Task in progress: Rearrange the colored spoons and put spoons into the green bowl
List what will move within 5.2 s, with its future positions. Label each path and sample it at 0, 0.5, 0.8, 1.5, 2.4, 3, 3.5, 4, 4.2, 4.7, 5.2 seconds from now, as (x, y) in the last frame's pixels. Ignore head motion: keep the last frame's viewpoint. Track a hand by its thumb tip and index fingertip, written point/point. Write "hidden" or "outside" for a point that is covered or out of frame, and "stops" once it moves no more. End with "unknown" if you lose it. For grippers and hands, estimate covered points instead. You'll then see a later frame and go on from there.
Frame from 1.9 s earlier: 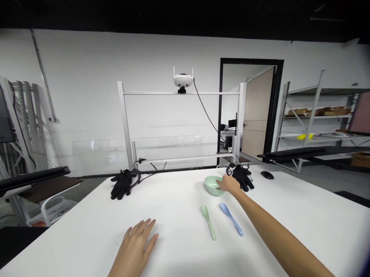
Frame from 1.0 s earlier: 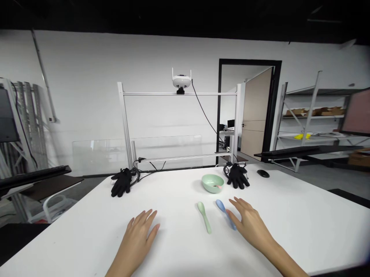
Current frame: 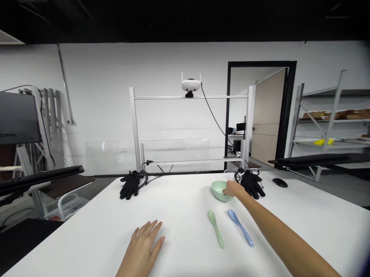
pink plastic spoon: (228, 190) (226, 188) (240, 194) (247, 223) stops
blue plastic spoon: (240, 226) (240, 226) (240, 226) (240, 226) (238, 223) (262, 220) (261, 220) (262, 223) stops
right hand: (226, 193)/(229, 192) (226, 188)/(232, 187) (244, 199)/(247, 205) (251, 226)/(254, 234) (242, 223)/(240, 222) (265, 219)/(266, 222) (261, 218)/(268, 226) (242, 212)/(242, 210) (235, 220)/(234, 212) (231, 226)/(230, 215) (233, 225)/(232, 216)

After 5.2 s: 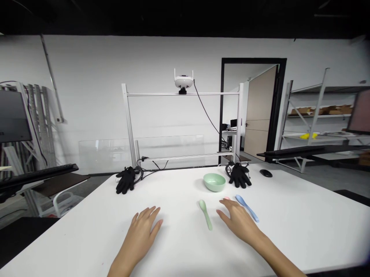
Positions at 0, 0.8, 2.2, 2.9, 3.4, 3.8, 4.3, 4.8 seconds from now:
pink plastic spoon: (233, 210) (233, 210) (234, 209) (226, 185) (221, 179) (218, 179) (216, 182) (217, 183)
right hand: (220, 210)/(220, 203) (228, 200)/(236, 208) (231, 201)/(237, 212) (224, 182)/(231, 192) (219, 177)/(225, 183) (215, 175)/(221, 182) (214, 180)/(219, 179) (214, 185)/(217, 180)

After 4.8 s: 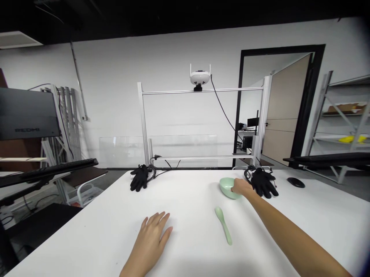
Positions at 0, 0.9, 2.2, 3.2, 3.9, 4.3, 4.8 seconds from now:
pink plastic spoon: (235, 189) (239, 193) hidden (235, 194) (233, 221) stops
right hand: (232, 190)/(235, 185) (244, 202)/(244, 198) (235, 188)/(240, 193) (238, 198)/(243, 206) (238, 227)/(238, 232) (235, 223)/(238, 231) (223, 223)/(226, 220)

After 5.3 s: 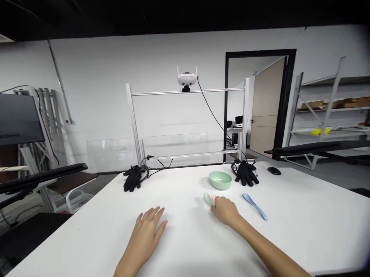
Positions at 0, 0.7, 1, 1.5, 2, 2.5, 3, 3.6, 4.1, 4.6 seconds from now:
pink plastic spoon: (219, 208) (219, 208) (219, 208) (219, 208) (219, 208) (219, 208) (219, 208) (219, 208) (219, 207) (221, 181)
green plastic spoon: (212, 206) (235, 206) stops
right hand: (216, 207)/(216, 208) (238, 206)/(239, 208) (238, 207)/(239, 208) (237, 207)/(239, 209) (233, 198)/(236, 199) (235, 204)/(236, 193) (235, 206)/(235, 195) (221, 200)/(224, 205) (224, 210)/(222, 209) (224, 184)/(227, 189)

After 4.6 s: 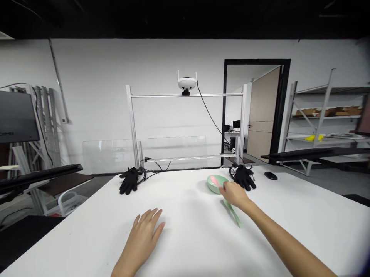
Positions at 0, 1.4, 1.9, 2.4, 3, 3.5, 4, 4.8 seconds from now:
right hand: (222, 188)/(225, 193) (220, 182)/(224, 182) (227, 192)/(227, 189) (231, 212)/(231, 204) (230, 211)/(230, 203) (222, 186)/(224, 185) (220, 185)/(223, 183) (223, 184)/(226, 186)

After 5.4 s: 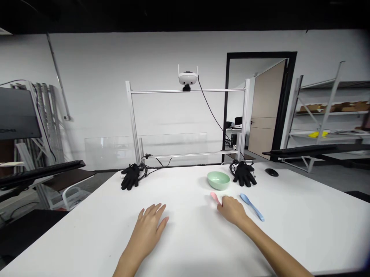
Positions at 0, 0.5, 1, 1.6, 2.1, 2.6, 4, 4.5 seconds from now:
green plastic spoon: (232, 207) (232, 207) (232, 207) (232, 207) (232, 206) (222, 201) (206, 208) (206, 208)
right hand: (223, 205)/(224, 209) (223, 209)/(223, 213) (218, 206)/(223, 213) (222, 204)/(226, 209) (232, 206)/(235, 208) (222, 198)/(226, 207) (208, 206)/(206, 205) (220, 205)/(218, 206)

